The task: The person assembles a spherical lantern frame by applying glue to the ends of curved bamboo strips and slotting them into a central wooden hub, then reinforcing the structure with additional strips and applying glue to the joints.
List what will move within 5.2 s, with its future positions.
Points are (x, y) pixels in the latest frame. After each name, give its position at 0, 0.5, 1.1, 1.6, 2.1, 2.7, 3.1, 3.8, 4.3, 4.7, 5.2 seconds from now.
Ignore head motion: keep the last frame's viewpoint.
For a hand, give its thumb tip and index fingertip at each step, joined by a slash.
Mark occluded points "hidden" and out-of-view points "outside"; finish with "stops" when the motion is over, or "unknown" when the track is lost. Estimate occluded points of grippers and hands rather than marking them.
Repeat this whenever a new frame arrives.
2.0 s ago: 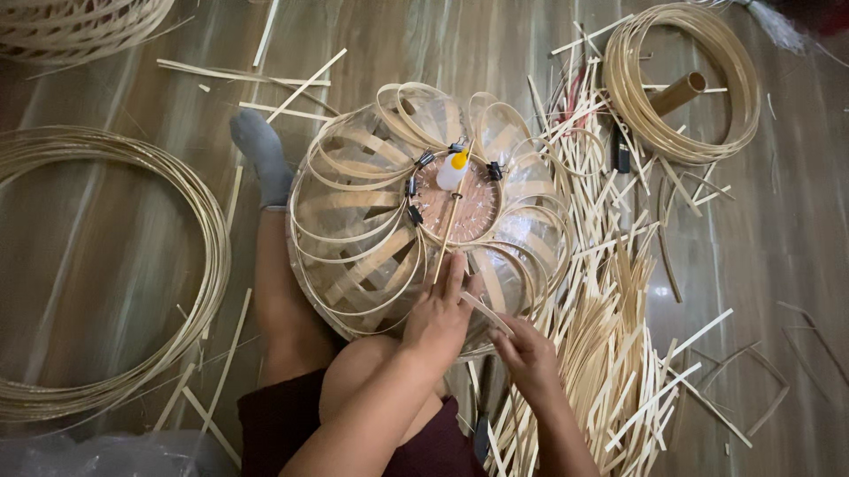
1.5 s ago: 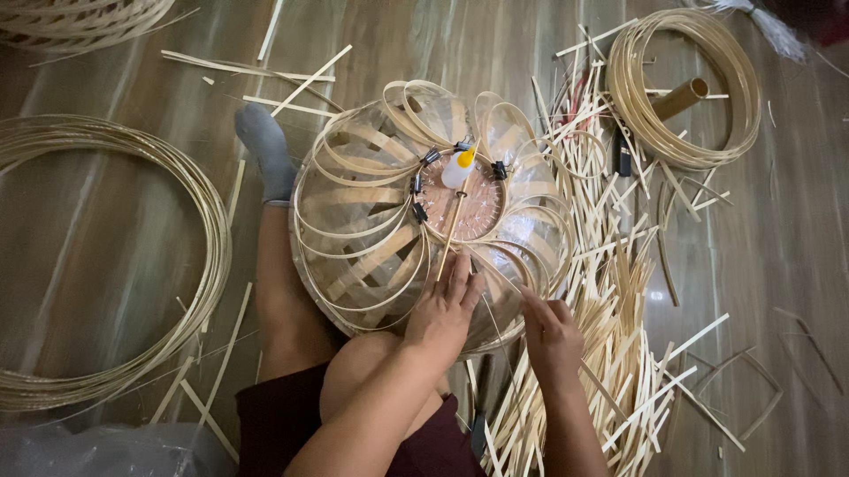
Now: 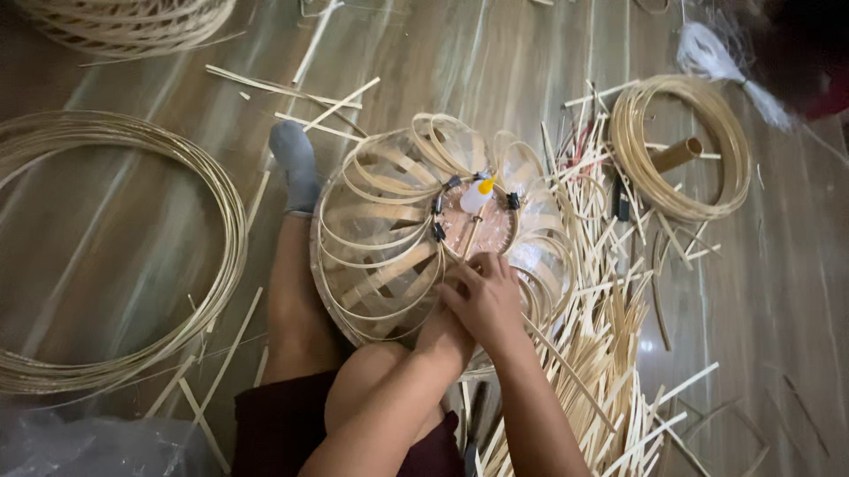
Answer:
white glue bottle with yellow nozzle: (476, 196) (476, 196) (481, 192) (533, 225) (519, 289) (515, 282) (514, 281) (514, 279) (528, 239) (482, 191) (479, 189)
black binder clip: (513, 200) (513, 200) (513, 200) (513, 200) (513, 200) (513, 200) (513, 200) (513, 200) (513, 200) (513, 200) (527, 189)
left hand: (469, 323)/(486, 286) (477, 322)/(491, 290) (481, 313)/(486, 287) (486, 314)/(495, 283) (491, 313)/(500, 278) (494, 312)/(503, 279) (492, 313)/(502, 278) (494, 316)/(502, 279) (492, 310)/(501, 280) (482, 315)/(493, 277) (476, 308)/(500, 277)
right hand: (441, 288)/(452, 268) (454, 283)/(463, 269) (473, 205)/(504, 177) (514, 234)/(527, 229) (510, 298)/(530, 274) (504, 285)/(525, 269) (506, 284)/(527, 269) (505, 282)/(523, 266) (521, 250)/(525, 232) (473, 199)/(497, 179) (522, 196)/(547, 183)

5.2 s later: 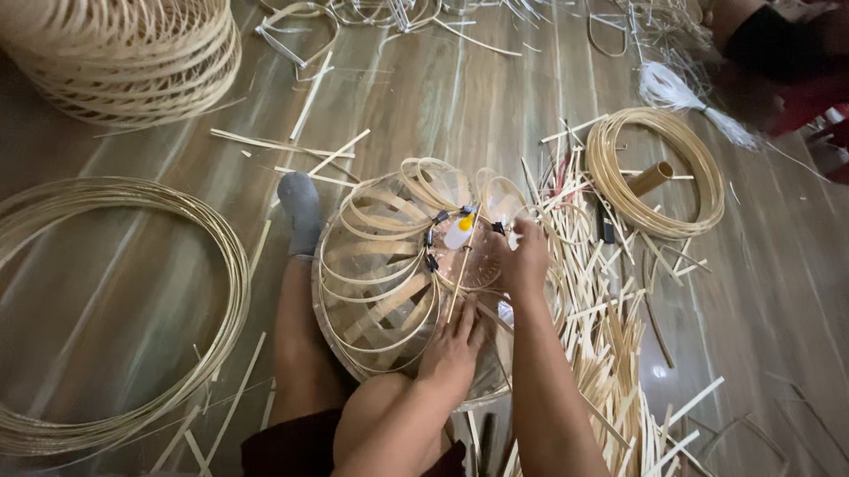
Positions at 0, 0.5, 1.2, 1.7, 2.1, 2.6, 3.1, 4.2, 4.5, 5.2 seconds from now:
black binder clip: (499, 228) (506, 223) hidden hidden (442, 275) stops
left hand: (465, 346)/(485, 313) (471, 346)/(480, 316) (472, 350)/(480, 315) (475, 348)/(483, 314) (477, 349)/(486, 314) (470, 353)/(490, 325) (464, 347)/(481, 327) (481, 339)/(497, 316) stops
right hand: (495, 234)/(517, 220) (505, 230)/(506, 228) (443, 273)/(449, 269) (444, 276)/(451, 268) (493, 335)/(500, 312) (529, 394)/(503, 387) (534, 380)/(531, 365) (443, 266)/(447, 261) stops

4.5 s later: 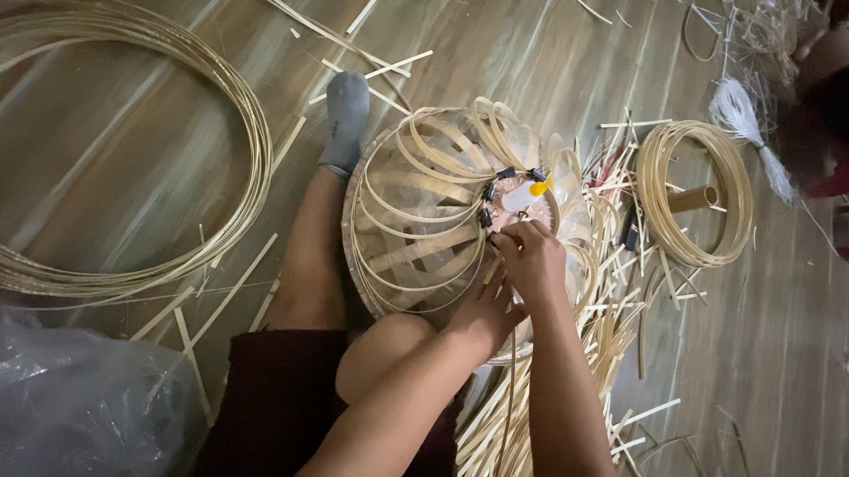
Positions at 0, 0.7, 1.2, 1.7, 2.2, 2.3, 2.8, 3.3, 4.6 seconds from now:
black binder clip: (492, 238) (492, 239) (516, 233) stops
round bamboo lantern frame on mold: (468, 229) (468, 229) (468, 229) (490, 217) (497, 218) stops
wooden-handled knife: (476, 432) (476, 432) (476, 432) (476, 432) (476, 432) (470, 429) (448, 421) (540, 430) (458, 331)
thin flexible bamboo strip: hidden hidden hidden hidden (531, 352) (528, 355) (570, 315) stops
left hand: (512, 319)/(525, 303) (505, 320)/(528, 294) (502, 323)/(518, 310) (496, 354)/(537, 335) (425, 291)/(419, 260) (402, 282)/(392, 255) (382, 287)/(372, 263) (394, 289)/(384, 263) (443, 312)/(432, 268)
right hand: (499, 236)/(505, 231) (500, 239)/(509, 230) (535, 377)/(524, 368) (499, 361)/(497, 345) (483, 459)/(499, 424) (468, 472)/(486, 425) (447, 408)/(469, 405) (520, 421)/(520, 414) (438, 334)/(449, 321)

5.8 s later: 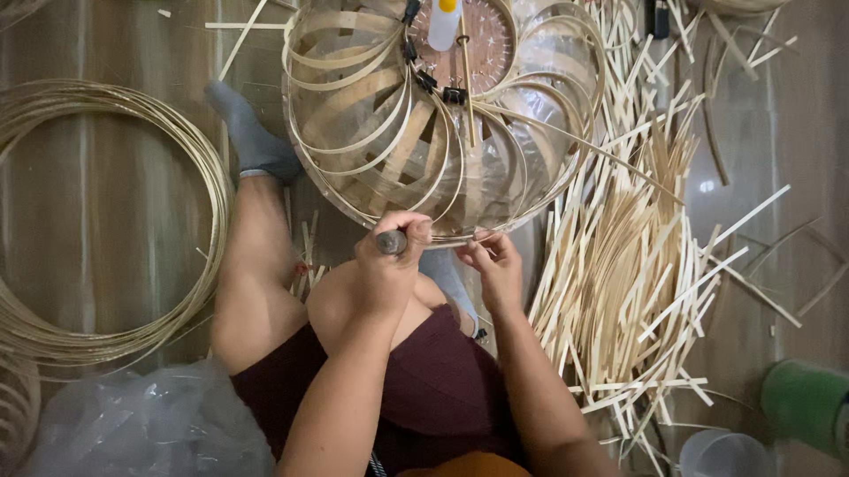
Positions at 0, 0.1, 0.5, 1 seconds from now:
wooden-handled knife: (393, 242) (393, 244) (408, 250) (419, 279)
thin flexible bamboo strip: (520, 179) (518, 181) (515, 180) (491, 185)
left hand: (426, 220)/(423, 220) (427, 221)/(423, 220) (446, 233)/(443, 230) (447, 258)/(448, 245)

